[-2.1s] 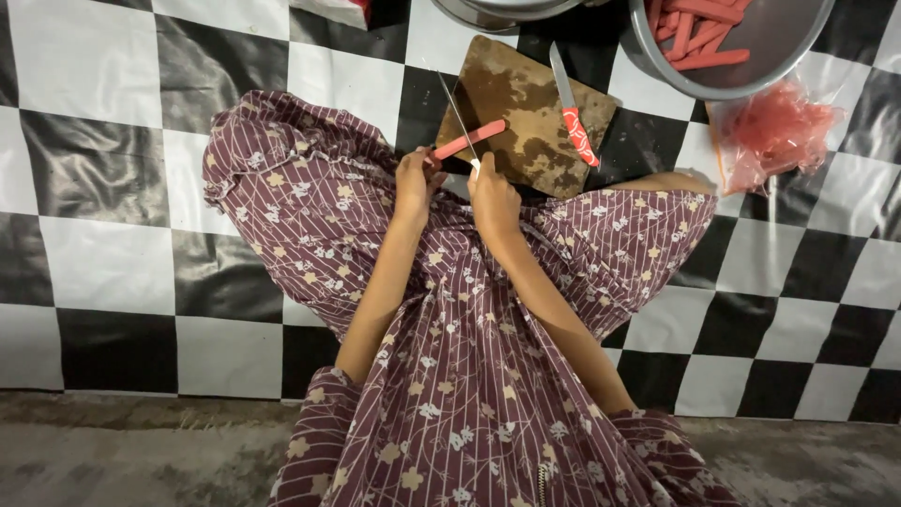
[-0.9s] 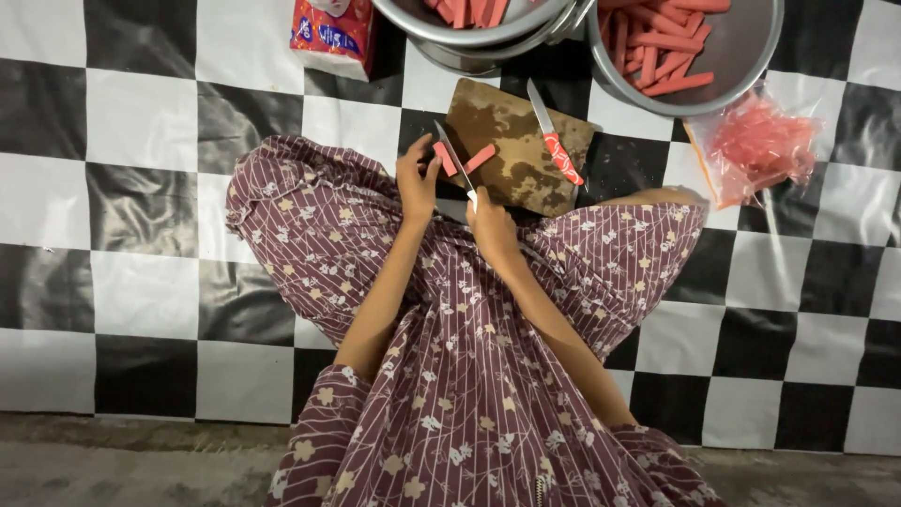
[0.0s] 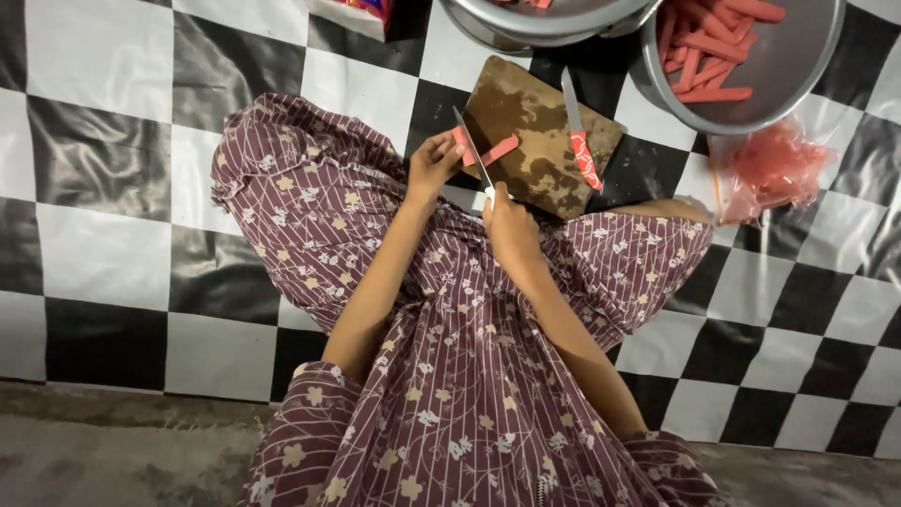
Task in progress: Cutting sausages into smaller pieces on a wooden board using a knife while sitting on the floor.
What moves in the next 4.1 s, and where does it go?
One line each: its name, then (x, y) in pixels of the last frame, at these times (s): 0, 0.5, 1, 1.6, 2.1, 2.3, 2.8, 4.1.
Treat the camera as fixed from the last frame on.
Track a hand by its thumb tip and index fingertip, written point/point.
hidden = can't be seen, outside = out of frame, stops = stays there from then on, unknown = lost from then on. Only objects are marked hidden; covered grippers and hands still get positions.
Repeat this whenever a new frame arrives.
white-handled knife: (477, 159) (476, 154) (472, 148) (466, 145) (464, 154) (463, 160) (467, 162) (464, 144)
right hand: (487, 203)/(497, 191) (487, 196)/(498, 186) (483, 191)/(496, 184) (476, 187)/(487, 181) (473, 198)/(486, 187) (472, 202)/(486, 191) (477, 201)/(487, 197) (473, 183)/(485, 177)

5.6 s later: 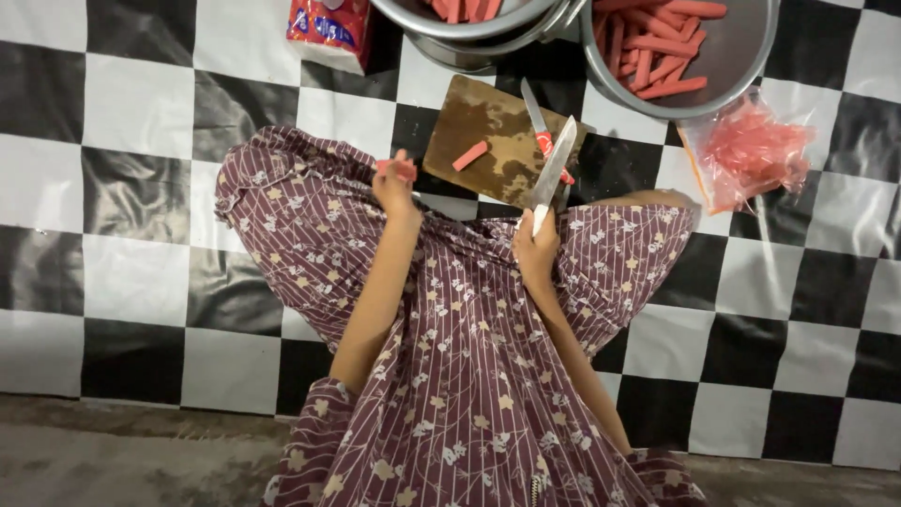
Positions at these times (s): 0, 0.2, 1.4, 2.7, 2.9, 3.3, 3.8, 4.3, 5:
white-handled knife: (552, 175) (549, 173) (547, 172) (456, 178) (456, 181) (457, 176) (448, 169) stops
pink sausage: (396, 169) (412, 126) hidden hidden hidden hidden hidden hidden hidden
pink sausage half: (470, 155) (470, 155) (457, 159) (454, 164) (456, 165) (455, 167) (454, 167) stops
left hand: (396, 162)/(401, 162) (398, 113)/(401, 110) (440, 161)/(446, 151) (442, 160)/(426, 159) (442, 160)/(426, 159) (438, 161)/(423, 161) stops
right hand: (524, 212)/(524, 221) (524, 208)/(524, 219) (525, 211)/(525, 222) (467, 207)/(481, 202) (467, 208)/(481, 199) (471, 208)/(483, 202) (465, 203)/(478, 197) (459, 199)/(473, 194) (461, 195)/(471, 195)

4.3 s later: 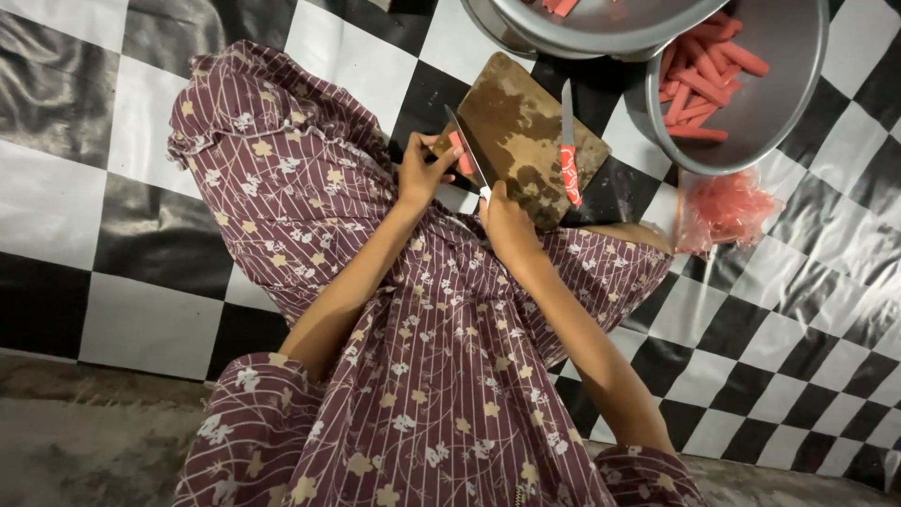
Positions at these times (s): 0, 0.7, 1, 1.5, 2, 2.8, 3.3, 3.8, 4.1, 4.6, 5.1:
white-handled knife: (472, 159) (468, 163) (470, 158) (472, 174) (473, 176) (466, 170) (461, 162) (459, 159) (457, 158) (451, 155) (448, 166)
left hand: (460, 149)/(441, 142) (457, 151)/(438, 142) (453, 151)/(437, 140) (454, 152)/(439, 145) (454, 154)/(441, 148) (456, 156)/(443, 150) (455, 157)/(442, 152) (453, 155)/(442, 154) (452, 156)/(442, 155) (446, 152)/(439, 152) (434, 152)/(437, 143)

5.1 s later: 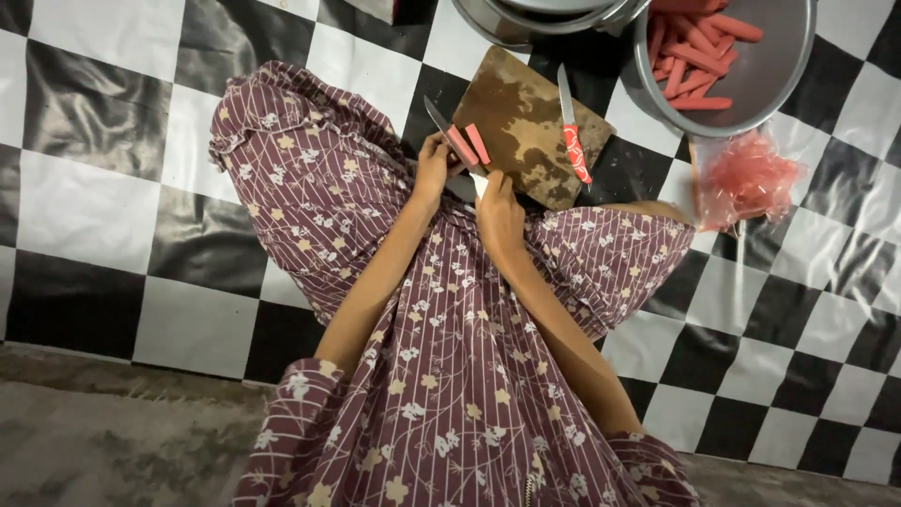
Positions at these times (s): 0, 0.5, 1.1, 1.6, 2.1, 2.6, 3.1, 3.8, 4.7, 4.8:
white-handled knife: (458, 148) (505, 142) (587, 167) (591, 181) (625, 181) (648, 199) (655, 188) (597, 169) (498, 136) (498, 137)
pink sausage half: (466, 145) (463, 149) (450, 135) hidden hidden hidden hidden hidden hidden hidden
pink sausage: hidden hidden hidden hidden hidden hidden hidden (514, 124) (486, 138) (487, 139)
left hand: (446, 141)/(449, 134) (452, 138)/(444, 132) (466, 144)/(438, 130) outside (756, 108)/(772, 92) (686, 86)/(696, 36) (730, 80)/(724, 65) (499, 141)/(485, 134) (440, 137)/(450, 150) (438, 139)/(451, 151)
right hand: (482, 192)/(494, 180) (500, 182)/(504, 192) (562, 208)/(558, 214) (568, 217)/(564, 210) (592, 213)/(587, 209) (617, 215)/(612, 210) (622, 206)/(617, 199) (569, 205)/(575, 204) (507, 180)/(514, 166) (506, 182)/(514, 168)

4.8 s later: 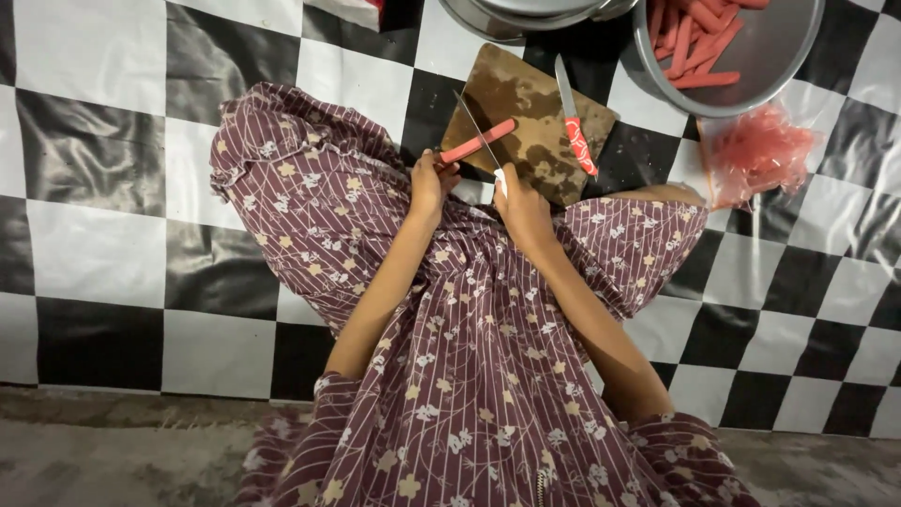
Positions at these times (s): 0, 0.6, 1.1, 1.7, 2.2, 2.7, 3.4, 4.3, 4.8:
white-handled knife: (486, 142) (478, 144) (481, 165) (483, 157) (483, 163) (478, 153) (471, 146) (482, 159) (481, 156)
left hand: (427, 147)/(441, 157) (453, 162)/(434, 155) (459, 141)/(448, 127) (467, 136)/(457, 127) (464, 135)/(457, 128) (464, 130)/(454, 128) (465, 141)/(457, 136) stops
right hand: (498, 186)/(505, 171) (496, 187)/(504, 180) (493, 204)/(503, 192) (490, 203)/(502, 191) (493, 209)/(504, 197) (492, 198)/(503, 186) (489, 191)/(499, 176) (495, 202)/(505, 186) (499, 201)/(509, 183)

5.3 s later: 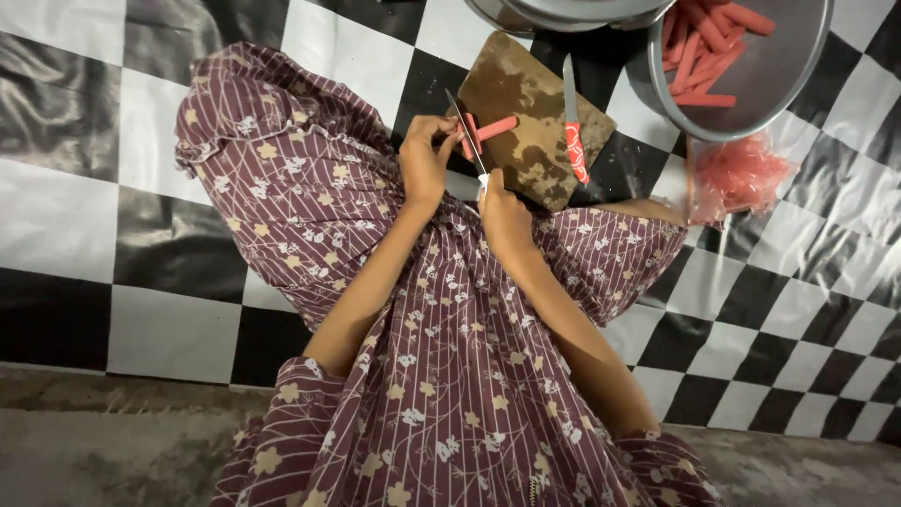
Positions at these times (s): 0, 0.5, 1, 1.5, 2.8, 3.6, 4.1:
white-handled knife: (470, 144) (466, 140) (480, 143) (555, 188) (601, 194) (488, 157) (475, 159)
pink sausage half: (496, 128) (496, 128) (496, 128) (496, 128) (503, 134) (468, 145) (466, 143)
left hand: (465, 133)/(454, 127) (462, 134)/(453, 130) (471, 137)/(463, 125) (482, 152)/(487, 135) (495, 152)/(508, 124) (467, 147)/(464, 125) (465, 145)/(459, 131)
right hand: (487, 193)/(497, 177) (486, 188)/(493, 177) (480, 188)/(495, 174) (532, 222)/(541, 214) (560, 223)/(560, 224) (490, 207)/(502, 191) (482, 208)/(496, 195)

